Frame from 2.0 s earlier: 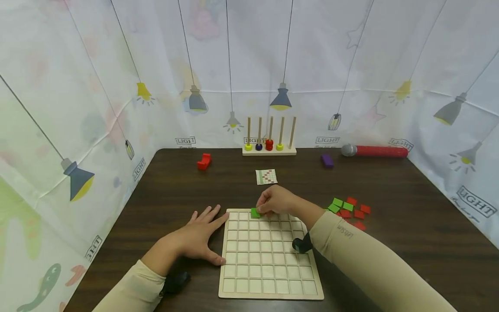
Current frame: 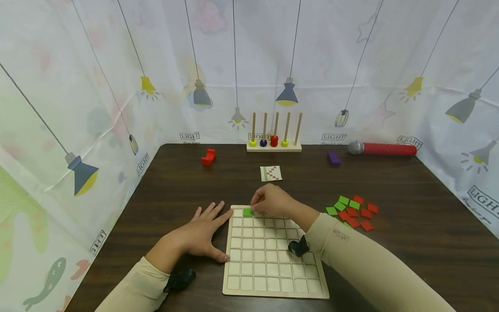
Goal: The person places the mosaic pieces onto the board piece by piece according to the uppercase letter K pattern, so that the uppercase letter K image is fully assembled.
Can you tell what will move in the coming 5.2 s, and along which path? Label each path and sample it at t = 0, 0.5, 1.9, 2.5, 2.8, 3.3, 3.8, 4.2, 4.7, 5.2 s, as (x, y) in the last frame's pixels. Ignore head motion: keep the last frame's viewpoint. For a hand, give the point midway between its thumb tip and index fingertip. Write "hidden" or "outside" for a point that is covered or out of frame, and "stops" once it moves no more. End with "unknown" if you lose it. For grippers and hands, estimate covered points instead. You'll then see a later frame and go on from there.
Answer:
green square mosaic tile: (331, 211) (331, 211) (296, 202) (252, 217) (248, 221) stops
right hand: (261, 206) (325, 200) (306, 199) (262, 212) (258, 216) (256, 217) (268, 214) (302, 202) (348, 196) (350, 197)

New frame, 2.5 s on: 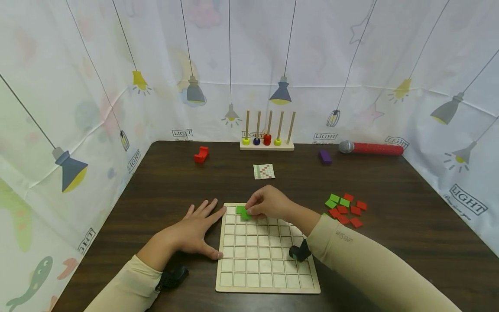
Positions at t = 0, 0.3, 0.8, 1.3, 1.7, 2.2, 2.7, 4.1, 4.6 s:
green square mosaic tile: (334, 198) (334, 198) (334, 198) (334, 198) (334, 198) (334, 197) (335, 196) (241, 231) (240, 230)
right hand: (256, 210) (251, 214) (250, 214) (261, 212) (295, 200) (339, 194) (341, 195) (251, 225) (249, 226)

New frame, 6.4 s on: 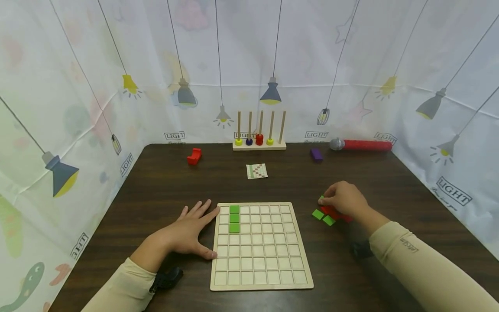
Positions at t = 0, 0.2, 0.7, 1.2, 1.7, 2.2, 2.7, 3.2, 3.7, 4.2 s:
green square mosaic tile: (321, 199) (321, 198) (288, 198) (245, 225) (233, 239) stops
green square mosaic tile: (318, 214) (318, 214) (318, 214) (318, 214) (318, 214) (318, 214) (318, 214) (317, 214) (316, 214) (307, 210)
right hand: (328, 198) (327, 196) (298, 194) (254, 221) (243, 234) (246, 234) (275, 220) (316, 209) (323, 213) (314, 208)

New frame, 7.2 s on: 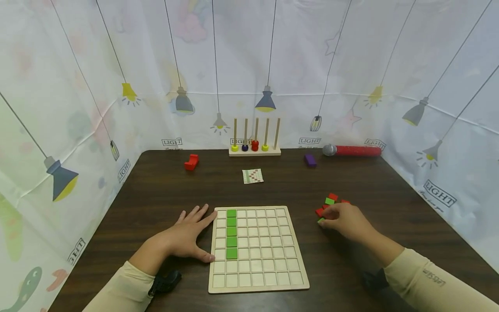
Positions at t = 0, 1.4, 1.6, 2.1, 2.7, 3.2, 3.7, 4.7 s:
green square mosaic tile: (321, 222) (258, 239) (242, 253) (229, 267) stops
right hand: (326, 218) (267, 235) (251, 247) (237, 260) (237, 262) (238, 265) (252, 247) (332, 199)

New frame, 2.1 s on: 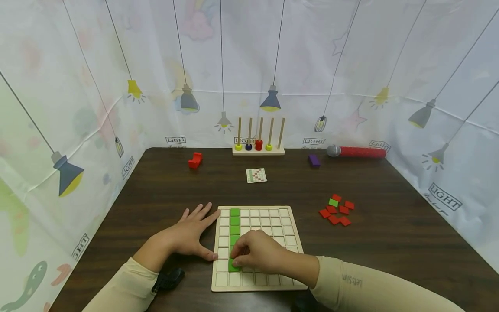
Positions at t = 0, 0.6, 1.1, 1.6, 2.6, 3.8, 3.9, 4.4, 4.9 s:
right hand: (241, 259) (241, 261) (242, 265) (256, 247) (336, 200) stops

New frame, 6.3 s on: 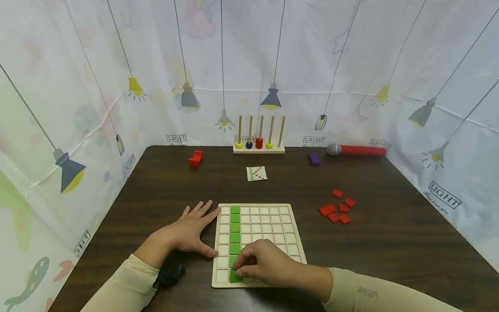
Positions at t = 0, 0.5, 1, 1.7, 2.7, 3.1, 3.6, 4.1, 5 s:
red square mosaic tile: (338, 193) (338, 193) (338, 193) hidden (334, 191) (334, 190) (319, 184) (285, 200) (273, 210)
right hand: (244, 268) (242, 271) (254, 255) (319, 192) (340, 189) (340, 190) (327, 181) (294, 195) (282, 205)

